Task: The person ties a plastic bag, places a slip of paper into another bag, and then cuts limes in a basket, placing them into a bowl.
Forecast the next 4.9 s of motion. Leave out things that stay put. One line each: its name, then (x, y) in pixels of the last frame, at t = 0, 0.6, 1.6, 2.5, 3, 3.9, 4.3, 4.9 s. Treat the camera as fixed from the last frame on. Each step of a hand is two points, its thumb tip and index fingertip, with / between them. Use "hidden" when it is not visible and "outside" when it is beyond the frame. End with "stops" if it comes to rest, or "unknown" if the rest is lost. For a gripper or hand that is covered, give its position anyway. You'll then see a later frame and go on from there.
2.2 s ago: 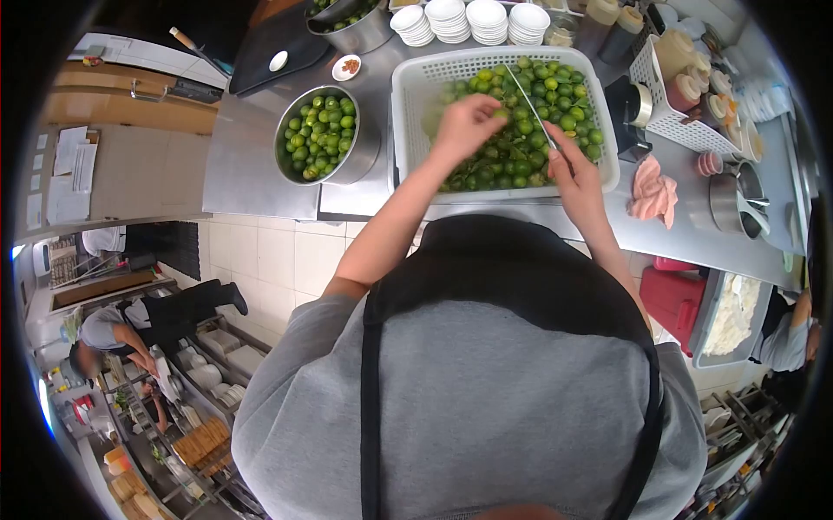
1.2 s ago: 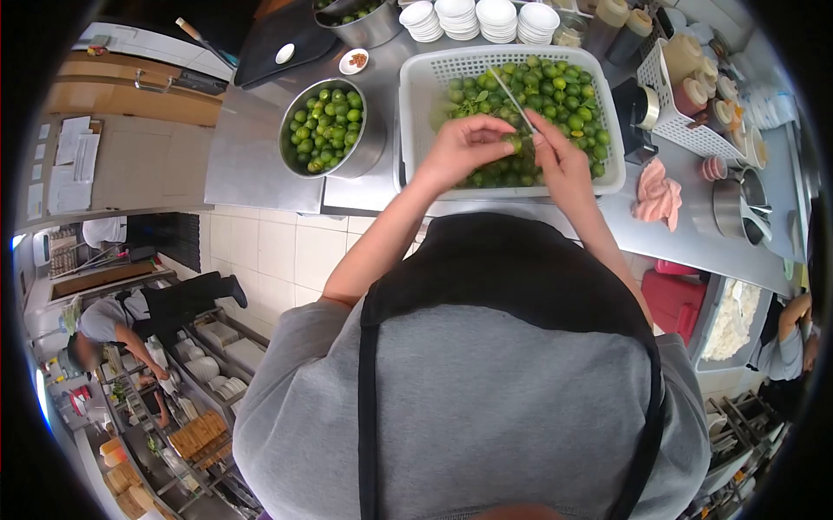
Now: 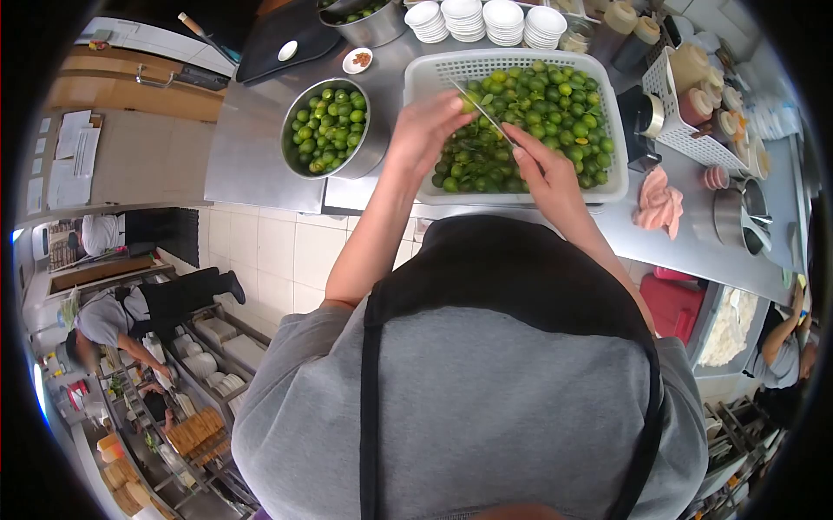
kitchen knife: (500, 130) (566, 113) (508, 135) (509, 139) (502, 139) (544, 127) (506, 132) (504, 130)
small green lime: hidden hidden hidden hidden hidden (473, 86) (463, 94) (473, 103)
left hand: (457, 99)/(462, 88) (440, 105)/(434, 93) (459, 95)/(458, 82) (465, 100)/(461, 85) (443, 99)/(451, 94) (464, 89)/(460, 81) (455, 96)/(456, 78) (475, 108)/(471, 96)
right hand: (519, 150)/(510, 128) (575, 141)/(572, 115) (530, 162)/(522, 139) (532, 166)/(523, 144) (520, 155)/(513, 133) (558, 155)/(553, 133) (528, 159)/(518, 135) (521, 149)/(514, 128)

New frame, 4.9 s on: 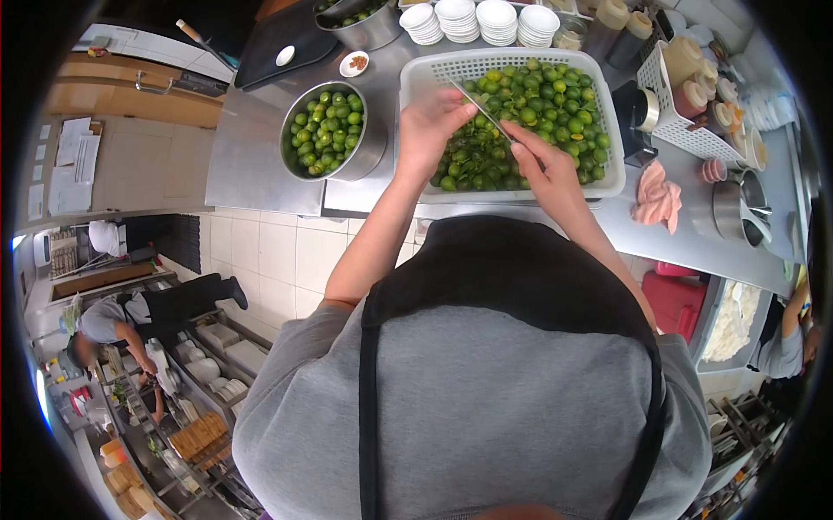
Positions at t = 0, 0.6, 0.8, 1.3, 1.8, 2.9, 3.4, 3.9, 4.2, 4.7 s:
kitchen knife: (498, 126) (506, 134) (523, 125) (526, 128) (521, 118) (517, 122) (505, 125) (546, 131) (558, 123) (504, 131)
small green lime: (467, 101) (347, 97) hidden hidden hidden hidden hidden hidden hidden hidden
small green lime: hidden hidden hidden hidden (471, 113) (503, 124) (484, 107) hidden hidden hidden
small green lime: hidden hidden hidden hidden hidden hidden hidden hidden (493, 76) (459, 89)
left hand: (470, 106)/(465, 95) (352, 96)/(342, 87) (389, 90)/(381, 81) (454, 88)/(453, 80) (460, 110)/(469, 96) (501, 126)/(498, 113) (479, 109)/(476, 95) (487, 82)/(482, 76) (492, 80)/(488, 72) (454, 90)/(452, 79)
right hand: (516, 145)/(508, 124) (525, 155)/(519, 135) (540, 149)/(533, 129) (544, 151)/(534, 121) (535, 162)/(524, 121) (530, 142)/(524, 122) (525, 149)/(518, 128) (554, 155)/(554, 136) (566, 150)/(562, 131) (525, 154)/(518, 133)

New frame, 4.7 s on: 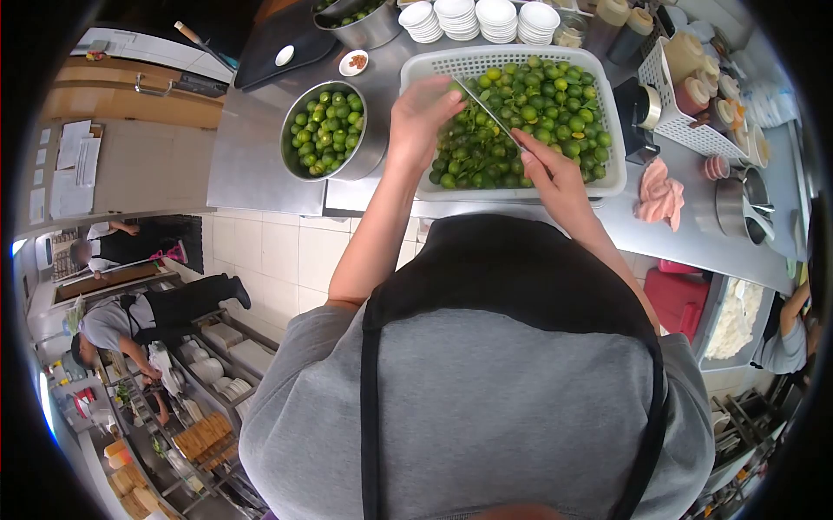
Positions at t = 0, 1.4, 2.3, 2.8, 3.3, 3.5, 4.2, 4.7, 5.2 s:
kitchen knife: (505, 130) (504, 138) (555, 116) (563, 117) (507, 130) (517, 122) (507, 125) (527, 127) (541, 127)
small green lime: hidden hidden hidden (503, 92) (463, 92) (501, 121) (483, 107) (318, 110) hidden
left hand: (453, 90)/(451, 78) (464, 106)/(457, 90) (423, 94)/(419, 83) (506, 99)/(506, 79) (460, 96)/(457, 80) (497, 123)/(491, 105) (475, 105)/(476, 93) (331, 97)/(315, 87) (477, 117)/(476, 107)
right hand: (526, 153)/(518, 132) (528, 162)/(521, 137) (567, 141)/(562, 122) (574, 145)/(571, 125) (526, 154)/(520, 129) (531, 143)/(526, 121) (525, 146)/(519, 125) (545, 152)/(540, 133) (559, 153)/(556, 134)

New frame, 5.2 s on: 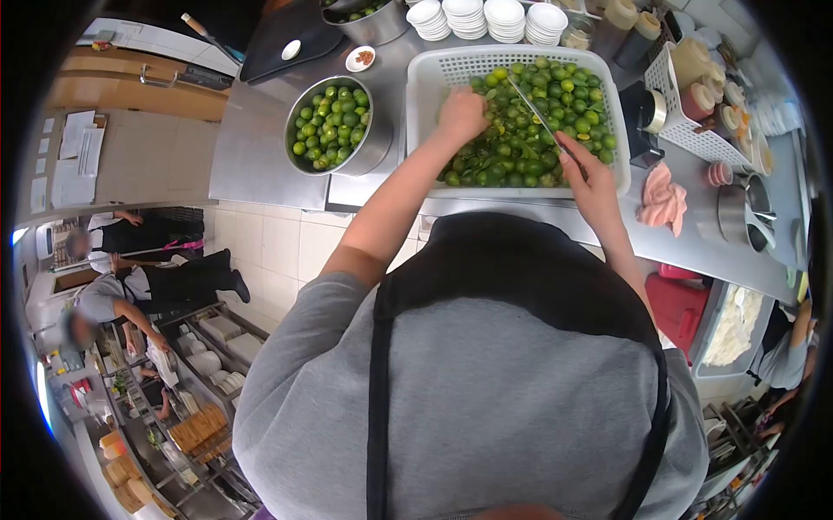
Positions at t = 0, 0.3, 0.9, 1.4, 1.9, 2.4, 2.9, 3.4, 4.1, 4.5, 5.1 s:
kitchen knife: (547, 127) (537, 125) (522, 129) (516, 126) (513, 128) (510, 139) (553, 123) (552, 117) (535, 121) (527, 124) (513, 129)
small green lime: hidden (475, 91) (465, 97) (499, 117) (480, 96) (403, 84) hidden hidden hidden hidden hidden
small green lime: hidden hidden hidden hidden hidden hidden (514, 116) (481, 95) (483, 73) (494, 107) (470, 87)
left hand: (483, 115)/(482, 106) (469, 95)/(470, 84) (460, 97)/(460, 82) (497, 123)/(497, 107) (482, 100)/(475, 87) (397, 85)/(397, 79) (519, 123)/(514, 112) (479, 96)/(484, 83) (466, 75)/(472, 58) (483, 105)/(490, 93) (467, 91)/(465, 73)
right hand: (564, 154)/(561, 134) (553, 151)/(549, 132) (541, 155)/(537, 134) (534, 148)/(529, 129) (534, 154)/(527, 133) (530, 159)/(524, 138) (567, 150)/(565, 130) (566, 141)/(558, 110) (549, 151)/(543, 124) unknown

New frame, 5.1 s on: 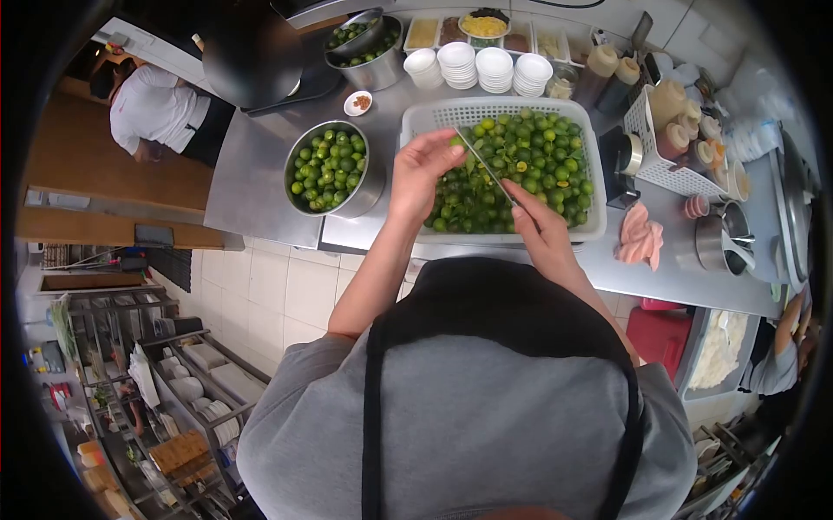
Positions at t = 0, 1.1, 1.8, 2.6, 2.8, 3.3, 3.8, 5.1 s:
kitchen knife: (497, 182) (506, 183) (528, 180) (492, 185) (496, 183) (501, 180) (493, 177) (514, 171)
small green lime: (459, 143) (338, 140) hidden hidden hidden hidden hidden hidden
small green lime: hidden hidden hidden (462, 146) (467, 149) (467, 155) (473, 162) hidden
left hand: (457, 147)/(456, 129) (343, 137)/(332, 132) (450, 137)/(444, 135) (452, 146)/(455, 134) (467, 152)/(465, 142) (465, 159)/(463, 143) (471, 161)/(473, 151) (455, 145)/(461, 129)
right hand: (518, 207)/(510, 182) (523, 209)/(519, 184) (540, 203)/(537, 185) (511, 208)/(505, 181) (514, 205)/(509, 178) (520, 202)/(513, 180) (510, 196)/(503, 174) (528, 196)/(523, 178)

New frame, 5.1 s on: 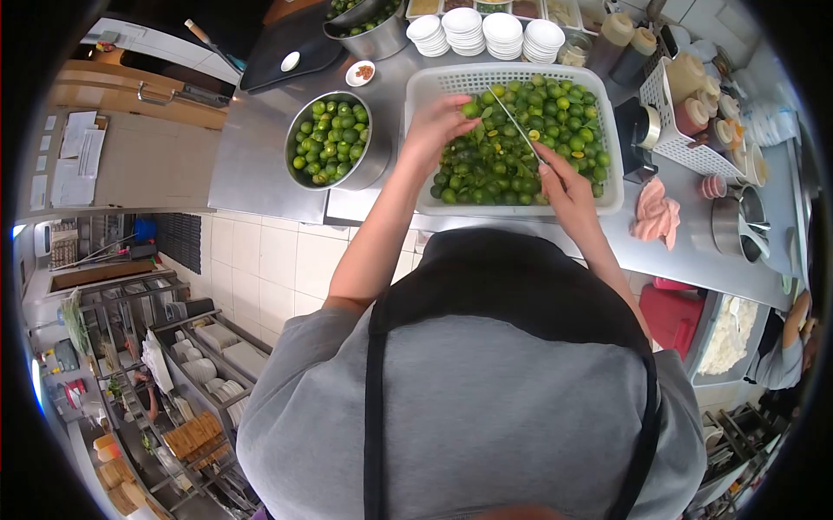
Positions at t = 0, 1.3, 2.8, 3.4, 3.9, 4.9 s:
kitchen knife: (527, 139) (515, 141) (532, 149) (516, 147) (524, 138) (503, 154)
small green lime: hidden hidden hidden (467, 112) (509, 141) (381, 96)
left hand: (463, 111)/(468, 95) (482, 122)/(480, 102) (460, 140)/(455, 134) (463, 115)/(462, 101) (505, 143)/(503, 126) (378, 95)/(373, 88)
right hand: (542, 166)/(537, 147) (528, 161)/(522, 138) (549, 173)/(546, 154) (531, 173)/(523, 150) (533, 162)/(528, 144) (523, 176)/(516, 156)

